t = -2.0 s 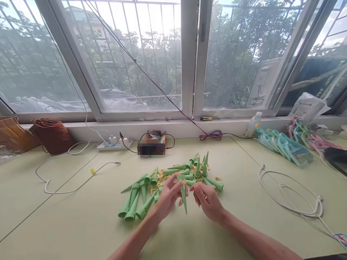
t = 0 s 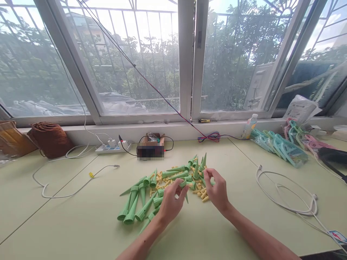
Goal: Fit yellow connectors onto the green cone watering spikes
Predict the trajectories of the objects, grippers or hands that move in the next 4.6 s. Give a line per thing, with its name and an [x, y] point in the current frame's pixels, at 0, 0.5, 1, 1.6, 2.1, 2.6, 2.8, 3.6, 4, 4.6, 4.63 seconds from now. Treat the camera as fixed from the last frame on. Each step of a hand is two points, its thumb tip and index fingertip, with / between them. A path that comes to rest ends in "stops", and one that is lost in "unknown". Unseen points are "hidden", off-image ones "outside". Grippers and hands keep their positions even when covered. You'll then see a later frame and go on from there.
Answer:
left hand: [189, 188]/[186, 186] [189, 188]/[187, 181] [188, 188]/[189, 183] [188, 188]/[189, 184] [188, 188]/[189, 184] [189, 188]/[189, 184] [188, 188]/[190, 184] [189, 187]/[189, 183] [186, 184]/[184, 178] [188, 187]/[188, 181] [188, 187]/[188, 181]
right hand: [206, 172]/[203, 175] [199, 187]/[197, 189] [197, 189]/[196, 189] [199, 185]/[196, 187] [198, 182]/[196, 186] [203, 179]/[197, 178] [203, 182]/[197, 182] [200, 184]/[196, 185] [200, 183]/[196, 185] [193, 184]/[189, 187] [193, 184]/[189, 187]

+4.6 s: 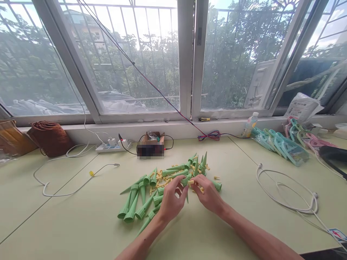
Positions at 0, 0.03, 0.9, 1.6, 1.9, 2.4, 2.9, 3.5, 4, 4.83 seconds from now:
green cone watering spike: [186, 189] [186, 189] [187, 188] [189, 184] [189, 187] [190, 184] [191, 185] [190, 187] [189, 183] [222, 152]
left hand: [188, 185]/[188, 179] [188, 185]/[188, 179] [189, 186]/[190, 179] [190, 185]/[193, 180] [191, 184]/[191, 178] [192, 186]/[195, 182] [194, 187]/[196, 183] [188, 179]/[183, 177] [187, 177]/[181, 178] [199, 195]/[196, 203]
right hand: [193, 183]/[189, 186] [193, 183]/[189, 185] [194, 180]/[198, 191] [191, 177]/[203, 188] [193, 176]/[199, 187] [191, 178]/[204, 186] [193, 179]/[204, 187] [192, 185]/[196, 191] [193, 186]/[194, 183] [223, 149]/[224, 154]

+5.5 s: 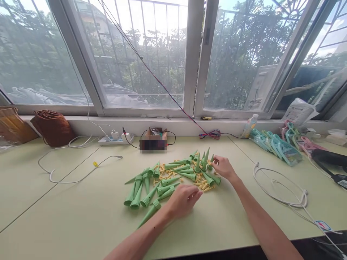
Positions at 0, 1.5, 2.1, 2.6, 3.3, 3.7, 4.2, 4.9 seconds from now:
right hand: [210, 162]/[213, 164] [205, 179]/[208, 184] [194, 177]/[198, 183] [193, 176]/[191, 177] [190, 178]/[190, 184] [191, 175]/[191, 181] [208, 188]/[209, 192] [214, 184]/[212, 185]

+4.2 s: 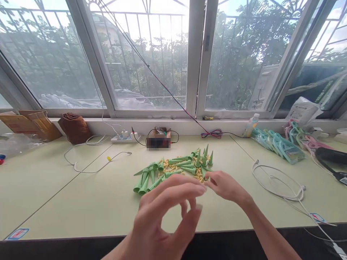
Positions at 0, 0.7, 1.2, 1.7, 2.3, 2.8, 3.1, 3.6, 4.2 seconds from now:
green cone watering spike: hidden hidden [216, 174] [211, 174] [180, 164] [183, 167] [187, 170] [189, 161] [190, 165]
left hand: [189, 201]/[200, 192] [196, 187]/[196, 193] [196, 190]/[196, 195] [198, 184]/[198, 190] [184, 164]/[184, 169] [185, 167]/[188, 171] [191, 172]/[191, 173] [195, 164]/[195, 166] [196, 168]/[196, 170]
right hand: [207, 181]/[208, 184] [214, 178]/[212, 179] [219, 177]/[217, 176] [215, 174]/[213, 179] [188, 172]/[187, 171] [189, 173]/[191, 177] [196, 171]/[196, 176] [211, 172]/[210, 172] [212, 174]/[212, 177]

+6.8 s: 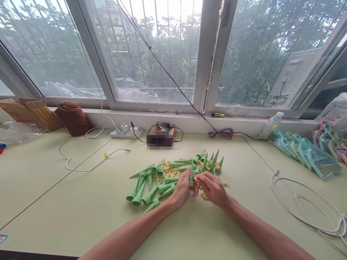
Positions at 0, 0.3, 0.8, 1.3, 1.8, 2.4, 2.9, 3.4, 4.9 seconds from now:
left hand: [191, 167]/[195, 180] [191, 168]/[194, 180] [193, 169]/[194, 180] [196, 171]/[196, 179] [197, 173]/[198, 177] [200, 177]/[198, 174] [199, 177]/[196, 170] [200, 177]/[196, 180] [197, 174]/[195, 182]

